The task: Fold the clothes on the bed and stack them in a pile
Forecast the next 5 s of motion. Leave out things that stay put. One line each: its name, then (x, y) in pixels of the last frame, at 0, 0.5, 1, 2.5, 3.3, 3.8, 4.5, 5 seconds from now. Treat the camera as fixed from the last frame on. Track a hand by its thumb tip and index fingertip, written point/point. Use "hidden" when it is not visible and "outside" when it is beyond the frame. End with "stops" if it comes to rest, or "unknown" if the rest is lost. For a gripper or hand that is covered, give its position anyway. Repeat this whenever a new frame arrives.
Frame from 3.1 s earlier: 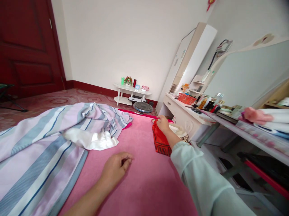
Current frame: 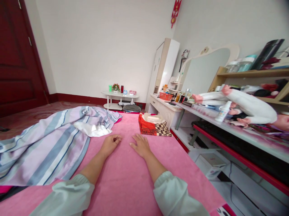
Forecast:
lilac and grey striped shirt: (58, 138) (58, 138) (58, 138) (73, 132) (120, 152) (125, 150) (122, 151) (119, 147)
left hand: (122, 139)/(123, 139) (122, 139)/(123, 139) (121, 140)/(123, 139) (80, 102)/(76, 104) (121, 140)/(122, 131) (113, 146)/(113, 144) (106, 150)/(107, 140) (103, 128)/(101, 130)
right hand: (130, 144)/(133, 136) (131, 144)/(133, 137) (130, 144)/(132, 137) (131, 143)/(133, 137) (135, 138)/(139, 131) (150, 131)/(149, 130) (139, 134)/(138, 132) (138, 127)/(138, 131)

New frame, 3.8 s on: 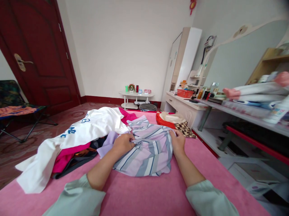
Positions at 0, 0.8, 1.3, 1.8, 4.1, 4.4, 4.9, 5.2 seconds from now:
lilac and grey striped shirt: (145, 149) (143, 149) (139, 146) (137, 142) (142, 149) (151, 177) (147, 163) (148, 147)
left hand: (134, 144)/(134, 141) (128, 147)/(128, 138) (125, 126)/(123, 127) (125, 120)/(125, 116) (126, 154)/(129, 149) (130, 166)/(131, 167) (129, 131)/(128, 133) (129, 126)/(126, 118)
right hand: (171, 130)/(170, 130) (160, 134)/(158, 131) (159, 126)/(159, 131) (153, 131)/(153, 130) (153, 156)/(149, 154) (174, 167)/(164, 160) (163, 133)/(160, 129) (163, 128)/(169, 121)

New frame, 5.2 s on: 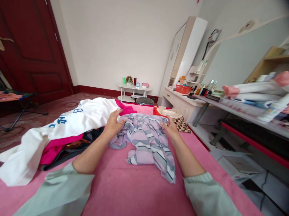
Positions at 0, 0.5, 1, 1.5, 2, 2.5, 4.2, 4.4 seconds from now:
lilac and grey striped shirt: (144, 141) (144, 141) (145, 147) (143, 131) (142, 131) (140, 134) (150, 84) (149, 94)
left hand: (126, 119)/(123, 110) (125, 123)/(121, 120) unknown
right hand: (161, 123)/(167, 116) (156, 127)/(156, 125) (153, 128)/(154, 125) (166, 109)/(168, 103) (157, 163)/(154, 156) (180, 147)/(181, 148) (218, 75)/(213, 66) (204, 103)/(196, 97)

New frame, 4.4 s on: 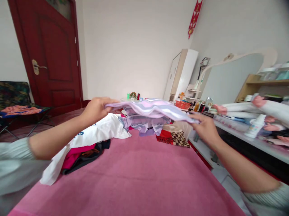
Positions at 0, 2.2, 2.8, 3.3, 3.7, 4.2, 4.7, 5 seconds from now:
lilac and grey striped shirt: (149, 114) hidden (153, 157) (152, 153) (150, 152) (148, 150) (146, 152) (146, 149)

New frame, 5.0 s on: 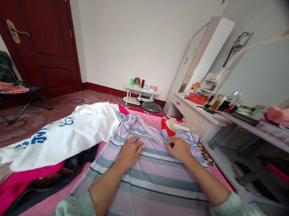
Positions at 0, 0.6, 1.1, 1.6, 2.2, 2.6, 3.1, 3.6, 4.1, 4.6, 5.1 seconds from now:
lilac and grey striped shirt: (149, 163) (152, 165) (152, 167) (150, 168) (151, 174) (153, 177) (154, 157) (156, 156) (151, 157) (146, 158) (146, 157)
left hand: (144, 145)/(145, 146) (141, 148)/(144, 143) (136, 126)/(146, 120) (127, 126)/(133, 126) (126, 164)/(132, 155) unknown
right hand: (169, 142)/(169, 143) (170, 141)/(169, 140) (165, 158)/(163, 158) (169, 154)/(165, 152) (178, 147)/(172, 143) (185, 153)/(181, 153) (176, 137)/(173, 133) (189, 133)/(191, 133) (164, 138)/(164, 132) stops

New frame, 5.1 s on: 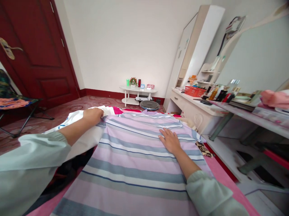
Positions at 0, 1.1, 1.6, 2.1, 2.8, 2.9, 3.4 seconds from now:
lilac and grey striped shirt: (142, 155) (145, 155) (146, 154) (150, 154) (151, 154) (151, 154) (147, 154)
left hand: (101, 117)/(101, 116) (122, 122)/(121, 121) (126, 117)/(128, 116) (142, 138)/(140, 130) stops
right hand: (160, 136)/(160, 130) (160, 136)/(160, 130) (160, 136)/(160, 130) (161, 135)/(161, 131) (172, 128)/(173, 123) (171, 126)/(173, 123) (163, 131)/(164, 122)

